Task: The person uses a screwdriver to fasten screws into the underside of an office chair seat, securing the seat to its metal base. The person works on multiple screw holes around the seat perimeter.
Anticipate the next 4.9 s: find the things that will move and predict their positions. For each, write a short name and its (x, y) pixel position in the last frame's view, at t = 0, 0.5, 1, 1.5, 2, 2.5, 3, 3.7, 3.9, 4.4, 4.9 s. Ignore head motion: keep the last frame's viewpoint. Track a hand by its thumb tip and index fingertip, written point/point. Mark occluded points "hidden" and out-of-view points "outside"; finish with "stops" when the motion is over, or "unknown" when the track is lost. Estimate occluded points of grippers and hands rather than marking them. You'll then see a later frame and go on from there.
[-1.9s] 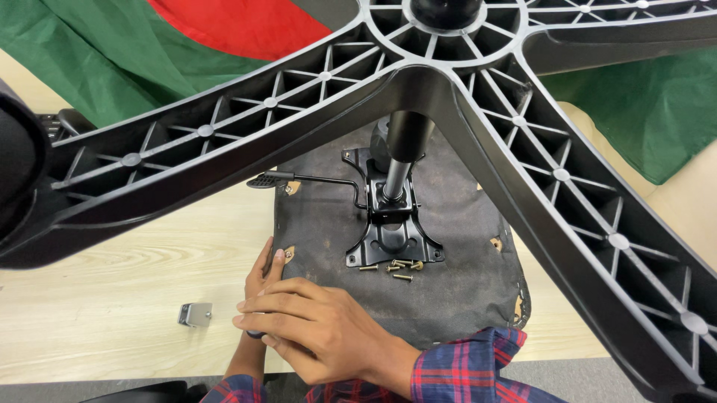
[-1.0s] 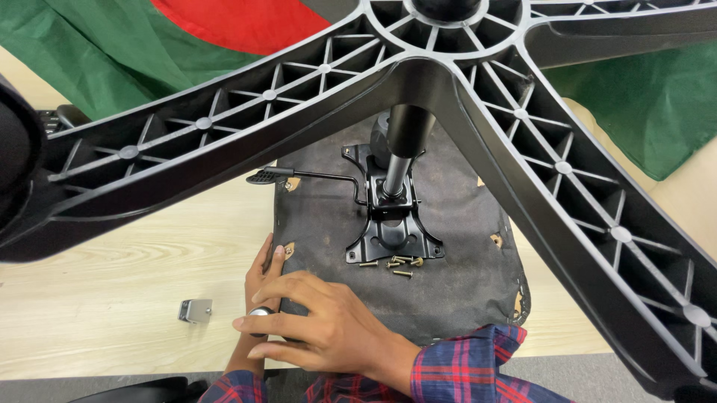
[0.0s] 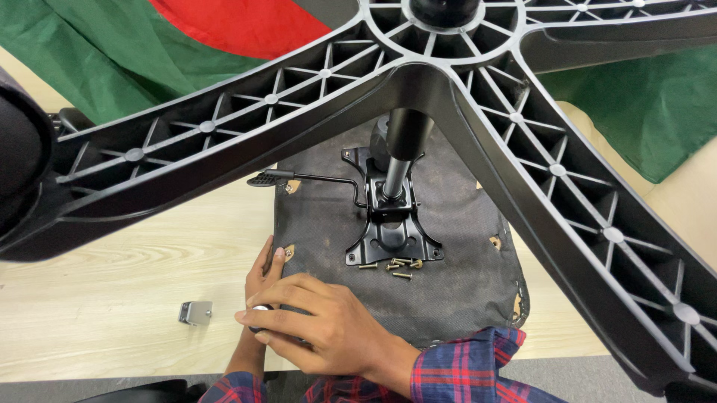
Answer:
black screwdriver with silver cap: (259, 317) (261, 314) (268, 311) (277, 300) (265, 311) (275, 299) (292, 285) (313, 257) (312, 256) (312, 254) (338, 233)
left hand: (281, 248)/(276, 238) (279, 248)/(274, 239) (280, 249)/(274, 238) (281, 248)/(275, 238) (281, 247)/(276, 236) (280, 246)/(276, 235) (278, 248)/(272, 236) (279, 288)/(275, 266) (306, 322)/(288, 278) (296, 312)/(290, 277) (344, 296)/(341, 289)
right hand: (261, 337)/(241, 317) (261, 341)/(240, 319) (263, 335)/(246, 311) (285, 322)/(255, 305) (262, 339)/(242, 318) (279, 324)/(256, 306) (286, 306)/(271, 285) (307, 275)/(297, 256) (307, 273)/(297, 256) (309, 274)/(298, 256) (329, 248)/(322, 231)

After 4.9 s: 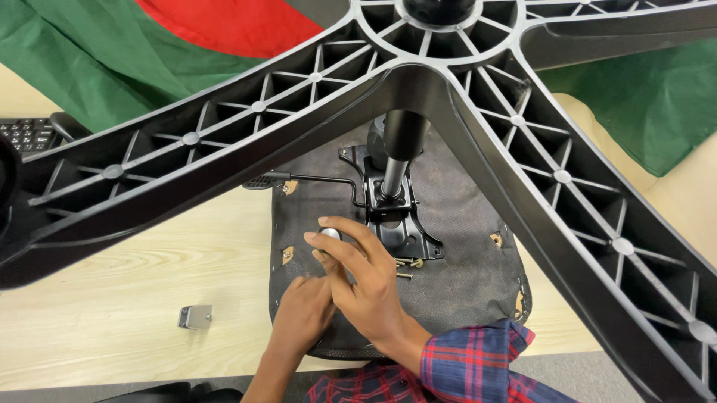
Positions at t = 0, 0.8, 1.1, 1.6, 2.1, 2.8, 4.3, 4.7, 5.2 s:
black screwdriver with silver cap: (329, 236) (327, 239) (323, 242) (323, 241) (328, 232) (300, 235) (293, 233) stops
left hand: (340, 298)/(337, 291) (360, 260)/(360, 265) (364, 263)/(362, 253) (357, 262)/(355, 264) (330, 262)/(324, 265) (285, 253)/(278, 250) stops
right hand: (321, 252)/(313, 234) (321, 258)/(312, 238) (313, 262)/(307, 243) (317, 261)/(308, 241) (319, 246)/(316, 227) (300, 235)/(298, 218) (286, 240)/(291, 220) (285, 241)/(289, 223) (283, 244)/(286, 227)

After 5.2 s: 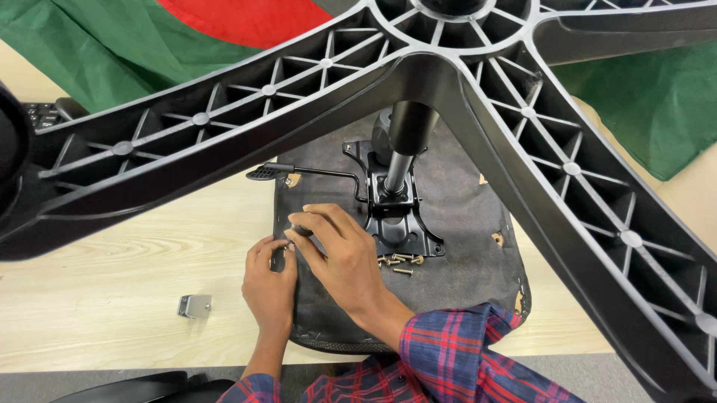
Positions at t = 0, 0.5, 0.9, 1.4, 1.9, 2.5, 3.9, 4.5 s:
black screwdriver with silver cap: (300, 231) (301, 234) (303, 238) (305, 240) (306, 239) (306, 240) (299, 247) (297, 242)
right hand: (293, 236)/(297, 219) (292, 241)/(297, 222) (296, 245)/(300, 228) (298, 249)/(303, 232) (299, 248)/(305, 230) (297, 248)/(304, 232) (290, 257)/(295, 234) (290, 260)/(290, 224)

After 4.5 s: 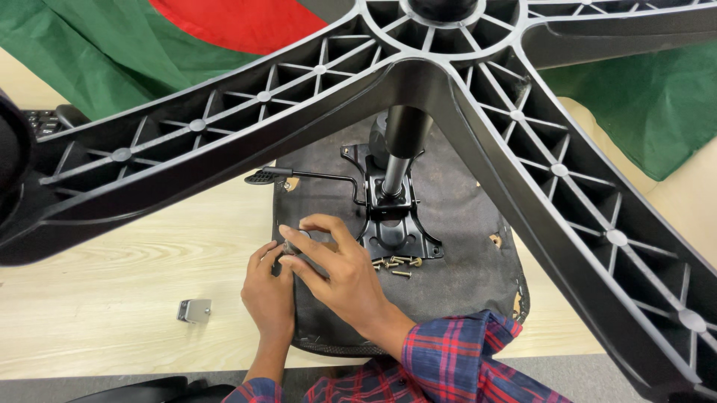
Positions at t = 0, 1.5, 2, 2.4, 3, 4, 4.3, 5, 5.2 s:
right hand: (287, 263)/(287, 228) (291, 257)/(286, 228) (292, 253)/(285, 228) (279, 268)/(275, 240) (277, 264)/(279, 240) (278, 270)/(275, 239) (280, 265)/(273, 240) (290, 259)/(275, 231) (277, 272)/(275, 239)

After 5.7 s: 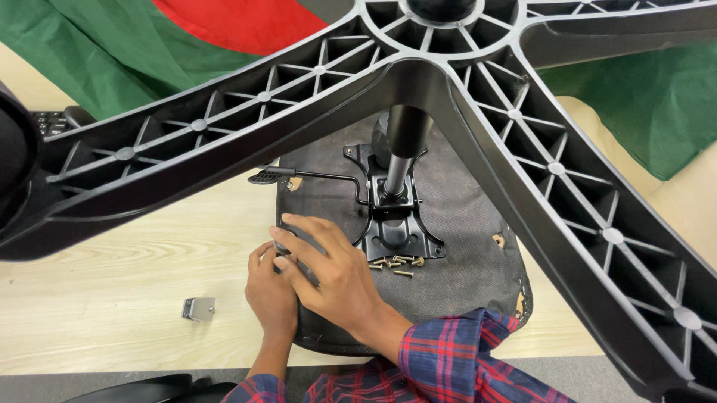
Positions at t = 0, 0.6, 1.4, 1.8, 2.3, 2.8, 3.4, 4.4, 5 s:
black screwdriver with silver cap: (282, 244) (285, 239) (288, 239) (288, 236) (294, 238) (298, 235) (291, 241) stops

